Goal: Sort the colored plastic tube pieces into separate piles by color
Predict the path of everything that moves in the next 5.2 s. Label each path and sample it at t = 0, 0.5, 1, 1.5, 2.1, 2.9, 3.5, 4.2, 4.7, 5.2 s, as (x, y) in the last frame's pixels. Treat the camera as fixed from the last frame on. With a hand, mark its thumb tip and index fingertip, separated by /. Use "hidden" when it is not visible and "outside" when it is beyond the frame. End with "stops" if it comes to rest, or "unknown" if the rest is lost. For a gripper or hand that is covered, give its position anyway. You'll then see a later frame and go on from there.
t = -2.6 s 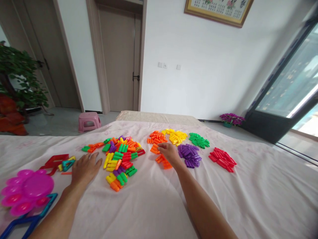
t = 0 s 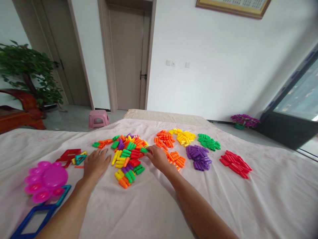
green double tube block: (144, 151) (181, 138) (202, 139) hidden hidden hidden hidden hidden hidden hidden
green triple tube block: (139, 169) (139, 169) (139, 169) (138, 168) (133, 172) (174, 145) hidden hidden hidden hidden
green double tube block: (130, 176) (130, 176) (130, 176) (130, 176) (130, 176) (130, 176) (130, 176) (130, 176) (123, 185) (147, 166)
purple tube block: (127, 169) (127, 169) (127, 169) (127, 169) (127, 169) (127, 169) (127, 169) (127, 169) (119, 177) (137, 162)
orange double tube block: (124, 183) (124, 183) (124, 183) (124, 183) (124, 183) (124, 183) (124, 183) (124, 183) (117, 190) (139, 175)
left hand: (109, 155)/(106, 150) (109, 156)/(106, 150) (109, 155)/(106, 150) (109, 155)/(106, 150) (109, 156)/(107, 150) (109, 155)/(107, 150) (109, 155)/(107, 151) (109, 153)/(109, 148) (114, 187)/(120, 170) (135, 165)/(134, 157)
right hand: (146, 153)/(145, 152) (184, 138)/(182, 143) (202, 138)/(202, 137) (139, 170)/(142, 165) (131, 179)/(133, 164) (174, 149)/(178, 143) (197, 144)/(196, 141) (145, 165)/(145, 163) (130, 181)/(133, 183) (151, 167)/(151, 167)

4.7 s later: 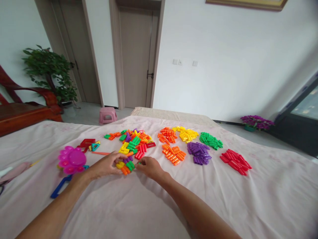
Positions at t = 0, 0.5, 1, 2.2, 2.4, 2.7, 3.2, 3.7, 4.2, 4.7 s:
green double tube block: (131, 166) (151, 155) stops
red tube block: (143, 148) (143, 148) (143, 148) (177, 136) (211, 143) (235, 156) hidden hidden hidden hidden
red tube block: (140, 155) (140, 155) (140, 155) (140, 155) (140, 155) (140, 155) (140, 155) (148, 150) (201, 136) hidden
purple tube block: (127, 160) (143, 152) stops
orange double tube block: (125, 170) (143, 162) stops
left hand: (123, 170)/(128, 158) (140, 154)/(140, 148) (116, 144)/(117, 144) stops
right hand: (136, 167)/(138, 169) (154, 158)/(154, 158) (208, 136)/(209, 135) (179, 138)/(177, 137) (212, 143)/(212, 142) (235, 156)/(237, 152) (157, 150)/(156, 151) (148, 153)/(150, 150) (202, 136)/(204, 136) unknown

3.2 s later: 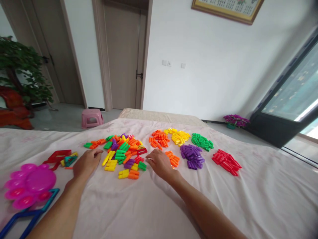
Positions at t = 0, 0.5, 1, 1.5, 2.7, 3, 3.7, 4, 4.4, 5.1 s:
red tube block: (139, 160) (138, 159) (194, 139) hidden hidden hidden hidden hidden hidden hidden
small yellow tube block: (135, 167) (135, 167) (135, 167) (135, 167) (165, 141) (182, 135) hidden hidden hidden hidden
purple tube block: (129, 163) (129, 163) (129, 163) (129, 163) (129, 163) (129, 163) (130, 168) (141, 154) (192, 144) hidden
right hand: (148, 158)/(147, 159) (139, 162)/(141, 158) (195, 139)/(196, 138) unknown

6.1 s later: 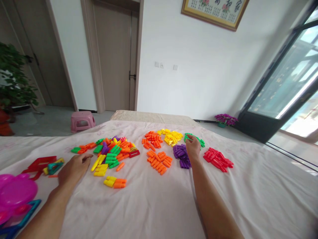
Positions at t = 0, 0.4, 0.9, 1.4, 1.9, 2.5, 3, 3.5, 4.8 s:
green tube block: (111, 159) (111, 159) (113, 158) (187, 137) hidden hidden hidden hidden hidden
green tube block: (115, 151) (115, 151) (115, 151) (115, 151) (115, 151) (115, 150) (160, 136) (194, 138) hidden
right hand: (188, 140)/(188, 135) (132, 158)/(126, 155) (116, 159)/(115, 158) (187, 137)/(186, 138) (180, 138)/(179, 134) (117, 151)/(114, 147) (162, 136)/(161, 136) (193, 137)/(195, 134) (116, 163)/(116, 162)

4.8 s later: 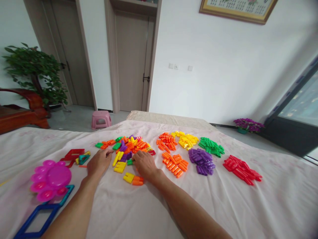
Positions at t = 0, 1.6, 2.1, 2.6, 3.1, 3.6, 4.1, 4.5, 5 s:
green double tube block: (131, 162) (142, 147) (171, 136) (212, 143) hidden hidden hidden hidden hidden
orange tube block: hidden (135, 152) (135, 156) (137, 159) (140, 157) (159, 151) (151, 160) stops
orange tube piece: hidden hidden hidden hidden hidden hidden (145, 154) (148, 149) (179, 153)
right hand: (134, 162)/(134, 160) (142, 146)/(142, 147) (173, 135)/(172, 136) (210, 143)/(212, 139) (143, 160)/(141, 156) (162, 151)/(159, 150) (152, 154)/(146, 151) (148, 151)/(145, 150) (179, 156)/(176, 156)

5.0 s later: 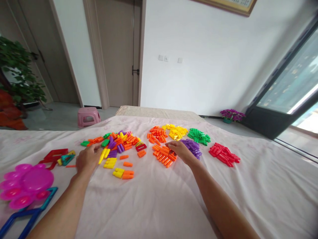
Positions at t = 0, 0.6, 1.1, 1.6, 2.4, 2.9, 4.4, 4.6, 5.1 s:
orange tube block: (142, 153) (142, 153) (140, 155) (155, 135) hidden hidden hidden hidden hidden
orange single tube piece: (128, 164) (128, 164) (128, 164) (128, 164) (128, 164) (157, 133) hidden hidden hidden
orange single tube piece: (124, 157) (124, 157) (124, 157) (124, 157) (124, 157) (124, 157) (144, 141) hidden hidden
right hand: (168, 147)/(166, 147) (160, 150)/(156, 148) (141, 157)/(141, 154) (154, 137)/(153, 134) (129, 165)/(129, 164) (157, 137)/(154, 131) (143, 143)/(146, 140) (145, 142)/(148, 139) (126, 168)/(126, 169)

